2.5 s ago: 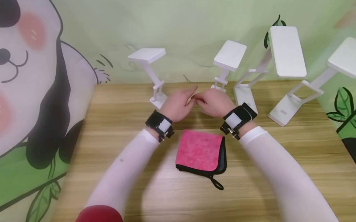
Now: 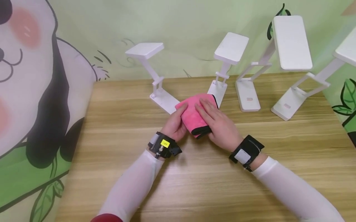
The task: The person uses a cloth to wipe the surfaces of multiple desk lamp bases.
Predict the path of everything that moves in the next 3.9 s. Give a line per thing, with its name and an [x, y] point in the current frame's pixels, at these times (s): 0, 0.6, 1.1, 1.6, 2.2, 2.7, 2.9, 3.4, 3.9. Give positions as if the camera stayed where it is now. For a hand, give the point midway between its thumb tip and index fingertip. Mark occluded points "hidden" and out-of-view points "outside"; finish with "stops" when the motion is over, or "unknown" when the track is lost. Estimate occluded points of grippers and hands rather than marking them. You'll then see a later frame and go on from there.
pink cloth with black trim: [195, 115] [201, 106] [197, 95] [189, 94] [174, 115] [167, 110] [174, 99] [170, 110] [171, 100]
white folding desk lamp: [155, 76] [155, 77] [157, 77] [163, 77] stops
left hand: [187, 104] [157, 96] [163, 88] stops
right hand: [199, 116] [202, 106] [199, 100] [193, 95] [172, 121] [162, 112] [162, 102] [167, 117] [162, 107]

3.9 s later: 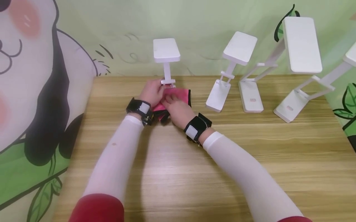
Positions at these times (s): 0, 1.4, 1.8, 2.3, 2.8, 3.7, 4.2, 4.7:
pink cloth with black trim: [175, 99] [173, 109] [173, 96] [172, 106] [171, 106] [171, 109] [172, 103] [171, 106]
right hand: [164, 106] [170, 116] [165, 101] [168, 109] [167, 107] [168, 112] [166, 107] [167, 109]

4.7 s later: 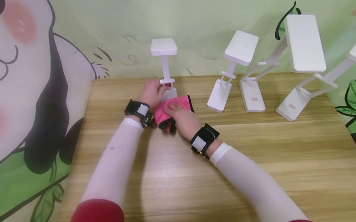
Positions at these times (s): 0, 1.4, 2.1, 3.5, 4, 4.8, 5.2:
pink cloth with black trim: [171, 108] [176, 113] [181, 115] [182, 100] [180, 98] [177, 95] [174, 98]
white folding desk lamp: [166, 76] [162, 76] [112, 72] stops
left hand: [168, 88] [164, 88] [124, 82] [119, 75] [178, 90] [166, 93] [162, 94]
right hand: [168, 111] [179, 111] [186, 110] [188, 97] [180, 100] [215, 96] [223, 83]

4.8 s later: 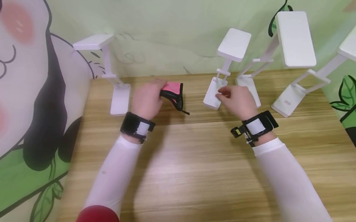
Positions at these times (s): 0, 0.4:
right hand: [210, 94] [219, 81]

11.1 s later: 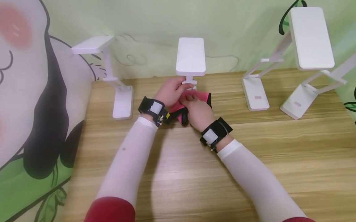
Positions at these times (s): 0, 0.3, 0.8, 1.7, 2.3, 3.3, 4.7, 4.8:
pink cloth with black trim: [189, 102] [188, 103] [188, 116] [189, 116] [193, 114] [194, 117] [177, 92] [176, 90]
white folding desk lamp: [189, 79] [189, 79] [189, 78] [189, 78] [180, 77] [149, 75] stops
left hand: [188, 88] [189, 88] [188, 89] [189, 88] [181, 85] [154, 81] [190, 88] [191, 89]
right hand: [182, 104] [182, 105] [183, 118] [186, 118] [197, 109] [198, 112] [191, 95] [191, 95]

